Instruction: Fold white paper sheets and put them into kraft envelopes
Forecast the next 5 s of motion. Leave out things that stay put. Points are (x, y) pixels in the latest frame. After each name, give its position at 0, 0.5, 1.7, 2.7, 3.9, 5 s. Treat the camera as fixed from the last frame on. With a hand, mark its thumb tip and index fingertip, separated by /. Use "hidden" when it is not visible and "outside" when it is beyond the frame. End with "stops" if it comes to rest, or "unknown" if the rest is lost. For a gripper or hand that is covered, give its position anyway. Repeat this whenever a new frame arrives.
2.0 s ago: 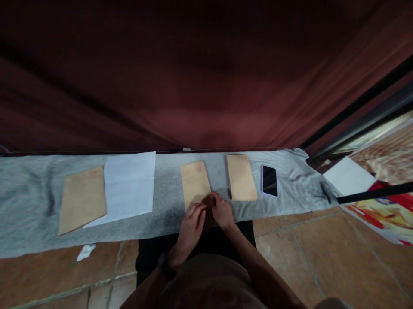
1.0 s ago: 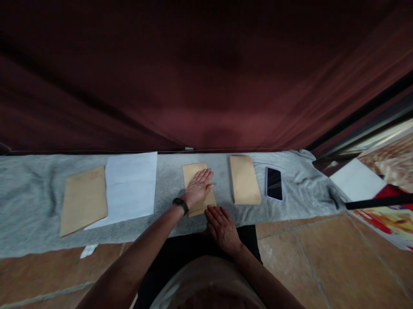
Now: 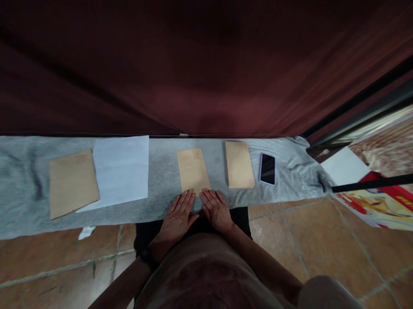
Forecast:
left hand: (196, 215)/(196, 196) (194, 216)/(189, 198) (196, 196)/(196, 188) (194, 194)/(189, 192) (208, 165)/(210, 156) (199, 214)/(203, 197)
right hand: (204, 207)/(200, 194) (202, 207)/(200, 194) (204, 197)/(195, 187) (208, 195)/(206, 200) (205, 205)/(201, 192) (206, 207)/(205, 193)

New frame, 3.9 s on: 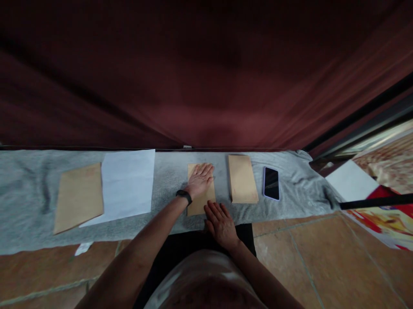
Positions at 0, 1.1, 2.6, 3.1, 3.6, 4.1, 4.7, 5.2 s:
kraft paper envelope: (201, 187) (202, 185) (200, 184) (189, 175) (199, 185) stops
left hand: (212, 179)/(214, 169) (202, 231)/(207, 212) (200, 212)/(205, 207) (187, 195)/(189, 199) (198, 216)/(201, 224) (203, 227)/(206, 208) (204, 225)/(205, 207) (210, 219)/(214, 202)
right hand: (208, 221)/(204, 207) (210, 223)/(208, 208) (218, 205)/(217, 201) (211, 200)/(209, 194) (214, 206)/(212, 199) (206, 222)/(202, 208) (209, 225)/(206, 210) (209, 225)/(205, 211)

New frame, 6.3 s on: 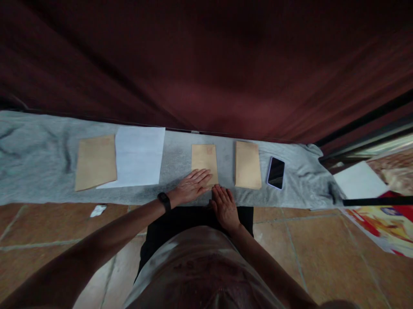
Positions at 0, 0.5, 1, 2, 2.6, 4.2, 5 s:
kraft paper envelope: (205, 166) (203, 167) (204, 165) (217, 157) (250, 160) (248, 165) (248, 165)
left hand: (207, 189)/(212, 177) (204, 161)/(203, 151) (199, 176)/(189, 166) (217, 181)/(210, 180) (246, 176)/(239, 176) (180, 179)/(174, 166) (145, 182)/(154, 172)
right hand: (213, 201)/(212, 189) (212, 200)/(211, 186) (207, 194)/(207, 183) (229, 179)/(228, 185) (263, 182)/(262, 184) unknown

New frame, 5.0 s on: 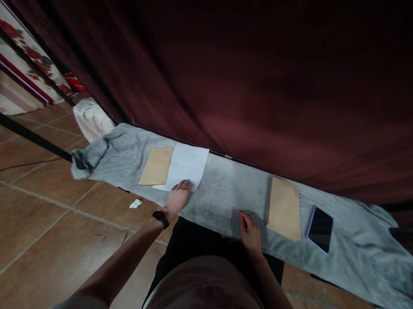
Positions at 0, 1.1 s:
white paper sheet: (185, 167) (228, 190)
left hand: (186, 192)/(194, 185) (232, 227)/(239, 216)
right hand: (242, 219)/(237, 214) (249, 210)/(248, 203)

